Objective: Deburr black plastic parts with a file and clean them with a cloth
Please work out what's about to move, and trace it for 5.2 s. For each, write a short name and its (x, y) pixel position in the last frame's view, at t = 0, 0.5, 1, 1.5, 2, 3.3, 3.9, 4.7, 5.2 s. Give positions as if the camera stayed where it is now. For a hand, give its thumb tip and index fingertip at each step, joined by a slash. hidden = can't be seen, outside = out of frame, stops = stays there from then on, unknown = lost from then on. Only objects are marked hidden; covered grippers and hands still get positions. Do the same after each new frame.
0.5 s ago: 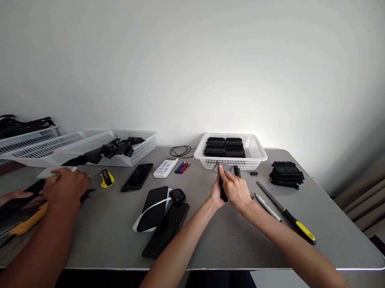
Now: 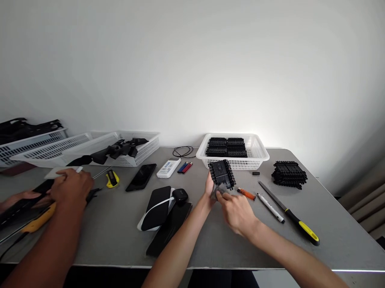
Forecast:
black plastic plate with toothed edges: (221, 174) (230, 180) (231, 182) (222, 177) (228, 182) (231, 186) (235, 189) (231, 182) (229, 179)
small grey cloth: (223, 190) (238, 173) (245, 171) (237, 180) (239, 178) (239, 177) (247, 175) (226, 186) (245, 172)
left hand: (213, 167)/(224, 169) (226, 170)/(230, 170) (230, 172)/(229, 171) (219, 167)/(219, 168) (226, 171)/(226, 171) (225, 171)/(227, 172) (229, 173)/(233, 174) (214, 170)/(228, 170) unknown
right hand: (225, 206)/(216, 197) (242, 179)/(237, 168) (246, 180)/(241, 170) (240, 189)/(232, 182) (243, 187)/(236, 176) (242, 188)/(231, 179) (245, 183)/(240, 173) (234, 195)/(221, 193) (252, 180)/(244, 173)

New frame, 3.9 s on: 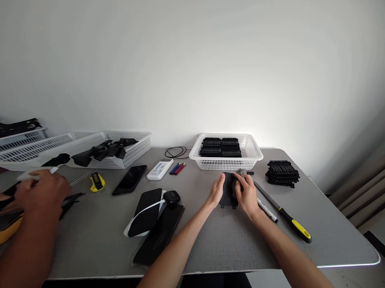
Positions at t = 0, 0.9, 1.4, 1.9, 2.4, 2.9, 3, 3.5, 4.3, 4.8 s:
black plastic plate with toothed edges: (229, 190) (225, 182) (223, 179) (221, 177) (219, 174) (215, 170) (218, 171) (225, 181) (218, 171) (225, 184)
small grey cloth: (241, 175) (220, 187) (240, 172) (220, 199) (233, 189) (235, 191) (235, 190) (235, 187) (241, 184) (236, 171)
left hand: (224, 174)/(227, 174) (208, 170)/(223, 170) unknown
right hand: (240, 183)/(234, 173) (228, 196)/(215, 194) (246, 180)/(239, 173) (227, 197)/(221, 203) (238, 187)/(229, 179) (238, 186)/(232, 181) (240, 184)/(235, 177) (240, 182)/(236, 179) (248, 181)/(244, 175) (238, 181)/(235, 170)

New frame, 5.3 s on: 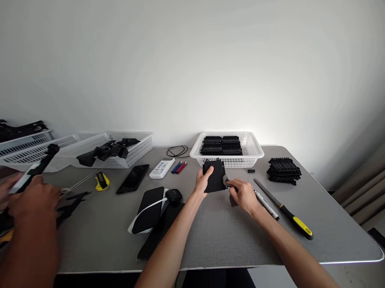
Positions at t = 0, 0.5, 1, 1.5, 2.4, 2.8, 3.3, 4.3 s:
black plastic plate with toothed edges: (215, 176) (220, 179) (222, 172) (231, 178) (227, 176) (229, 180) stops
small grey cloth: (230, 190) (232, 175) (240, 185) (247, 180) (246, 178) (244, 172) (239, 174) (238, 173)
left hand: (214, 166)/(214, 166) (220, 170)/(220, 168) (222, 175)/(221, 177) (232, 191)/(232, 185) (226, 173)/(224, 173) (230, 178)/(230, 175) (216, 168)/(235, 172) (215, 167)/(234, 169)
right hand: (233, 187)/(225, 186) (235, 183)/(229, 174) (245, 176)/(240, 177) (240, 174)/(246, 176) (249, 169)/(247, 166) (243, 172)/(243, 166) (239, 175)/(234, 167) (237, 177)/(231, 167)

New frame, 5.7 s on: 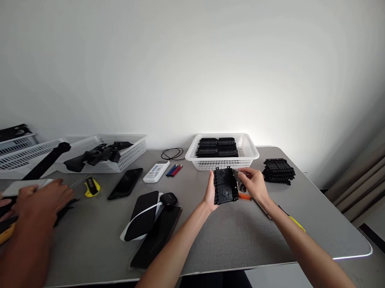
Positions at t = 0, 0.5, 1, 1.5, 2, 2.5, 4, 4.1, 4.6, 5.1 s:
black plastic plate with toothed edges: (226, 185) (226, 186) (217, 181) (220, 183) (222, 184) (226, 187) (220, 187) (218, 186) (220, 186) (216, 182)
small grey cloth: (242, 182) (242, 177) (237, 191) (237, 194) (237, 182) (232, 175) (223, 175) (222, 177) (223, 173) (220, 191)
left hand: (212, 171)/(231, 172) (214, 172)/(232, 172) (205, 169)/(223, 168) (207, 170)/(226, 171) (210, 170)/(228, 170) (216, 173)/(229, 170) (211, 172)/(226, 172) (208, 172)/(225, 173) (215, 172)/(225, 173) unknown
right hand: (239, 174)/(236, 173) (237, 174)/(236, 175) (235, 188)/(234, 191) (234, 188)/(233, 191) (234, 179)/(232, 182) (231, 173)/(228, 176) (219, 175)/(216, 177) (218, 181)/(215, 183) (217, 173)/(214, 174) (216, 191)/(211, 195)

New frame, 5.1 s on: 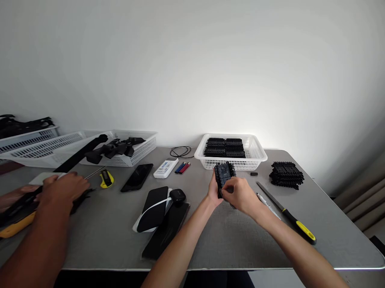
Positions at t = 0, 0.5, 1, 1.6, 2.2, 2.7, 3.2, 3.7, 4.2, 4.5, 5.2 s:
black plastic plate with toothed edges: (225, 181) (221, 176) (229, 183) (228, 183) (227, 183) (226, 184) (227, 184) (228, 183) (230, 188) (227, 182) (222, 167)
small grey cloth: (229, 190) (230, 192) (245, 180) (246, 189) (245, 188) (234, 200) hidden hidden hidden (243, 200) (241, 206)
right hand: (225, 189)/(221, 193) (222, 191)/(219, 194) (242, 172)/(241, 174) (242, 187)/(239, 190) (241, 186)/(239, 190) (233, 200)/(229, 203) (229, 196)/(227, 201) (227, 194)/(226, 199) (226, 186)/(223, 189) (237, 201)/(230, 200) (241, 203)/(235, 206)

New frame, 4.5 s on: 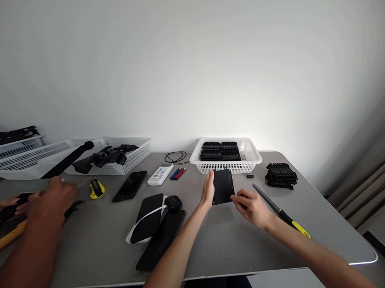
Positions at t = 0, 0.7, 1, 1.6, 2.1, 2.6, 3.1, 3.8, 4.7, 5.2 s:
black plastic plate with toothed edges: (224, 185) (218, 171) (230, 180) (240, 174) (233, 172) (230, 171) (231, 171) (234, 176) (234, 175) (238, 180)
white marker pen: (264, 208) (264, 208) (264, 208) (264, 208) (264, 208) (264, 184) (251, 181) (247, 183) (248, 188) (250, 181)
right hand: (234, 204)/(227, 204) (238, 206)/(232, 209) (248, 180)/(241, 181) (248, 176)/(249, 173) (254, 193)/(255, 190) (263, 180)/(258, 180) (243, 179)/(242, 188) (241, 180)/(242, 188) (242, 185)/(240, 185) (245, 181)/(242, 177)

